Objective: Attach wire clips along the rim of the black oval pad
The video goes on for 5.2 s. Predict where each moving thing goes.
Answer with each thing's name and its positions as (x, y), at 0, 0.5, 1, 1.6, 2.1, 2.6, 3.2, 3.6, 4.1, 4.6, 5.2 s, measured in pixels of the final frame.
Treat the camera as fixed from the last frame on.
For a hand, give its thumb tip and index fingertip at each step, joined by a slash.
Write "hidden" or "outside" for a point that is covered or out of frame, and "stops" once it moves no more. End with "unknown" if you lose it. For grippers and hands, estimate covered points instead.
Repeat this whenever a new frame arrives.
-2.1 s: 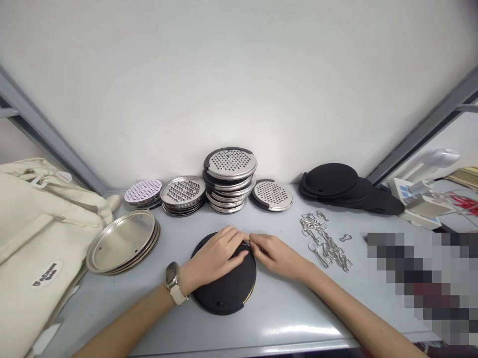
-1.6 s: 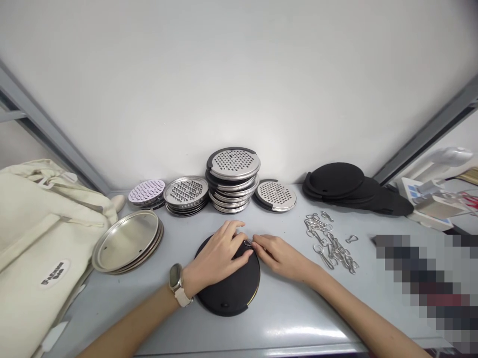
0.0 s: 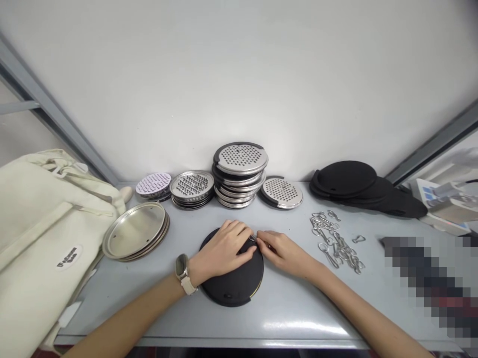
right hand: (258, 241)/(264, 252) (258, 241)/(264, 252) (257, 240)/(263, 252) (256, 239)/(262, 250) (251, 228)/(263, 245) (257, 241)/(270, 248) (257, 241)/(265, 247) (263, 243)/(268, 249) (259, 243)/(268, 249) stops

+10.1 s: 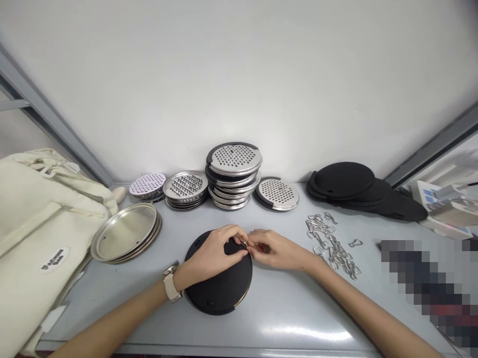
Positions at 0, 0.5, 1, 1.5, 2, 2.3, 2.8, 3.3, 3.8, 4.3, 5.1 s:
left hand: (243, 250)/(249, 245) (244, 249)/(244, 248) (245, 251)/(243, 250) (245, 252)/(244, 244) (245, 257)/(246, 248) (244, 262)/(249, 246) stops

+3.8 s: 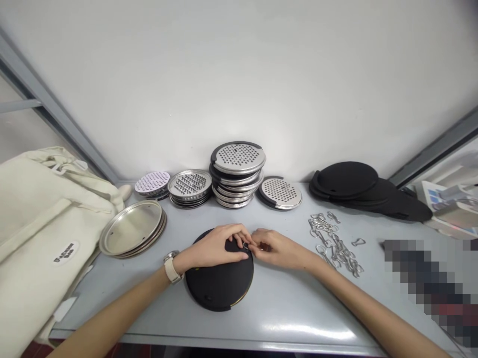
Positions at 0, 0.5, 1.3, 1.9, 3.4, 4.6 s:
small silver wire clip: (247, 246) (248, 245) (250, 247) (248, 249) (258, 272) (261, 271)
left hand: (246, 257)/(253, 244) (246, 257)/(254, 244) (247, 258)/(254, 244) (244, 260)/(252, 244) (252, 283)/(261, 272) (261, 281)/(262, 273)
right hand: (253, 249)/(264, 256) (256, 253)/(260, 259) (258, 254)/(261, 259) (257, 254)/(262, 260) (263, 277)/(265, 292) (266, 277)/(269, 289)

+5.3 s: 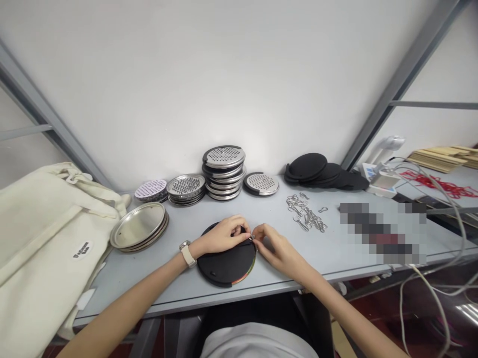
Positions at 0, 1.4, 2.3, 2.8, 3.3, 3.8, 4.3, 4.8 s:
left hand: (251, 234)/(249, 236) (244, 245)/(239, 243) stops

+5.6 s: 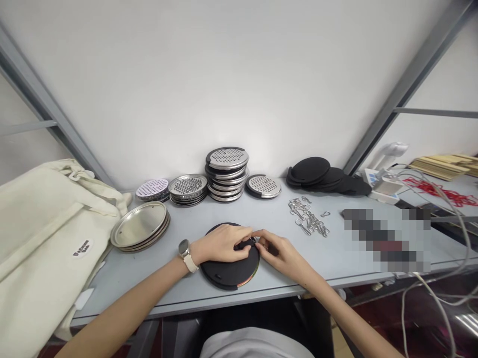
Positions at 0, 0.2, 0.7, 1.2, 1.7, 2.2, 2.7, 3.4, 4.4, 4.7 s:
right hand: (258, 245)/(250, 240) (258, 244)/(250, 241) (258, 243)/(254, 243) (261, 239)/(259, 244) (262, 238)/(257, 231) (260, 240)/(253, 239) stops

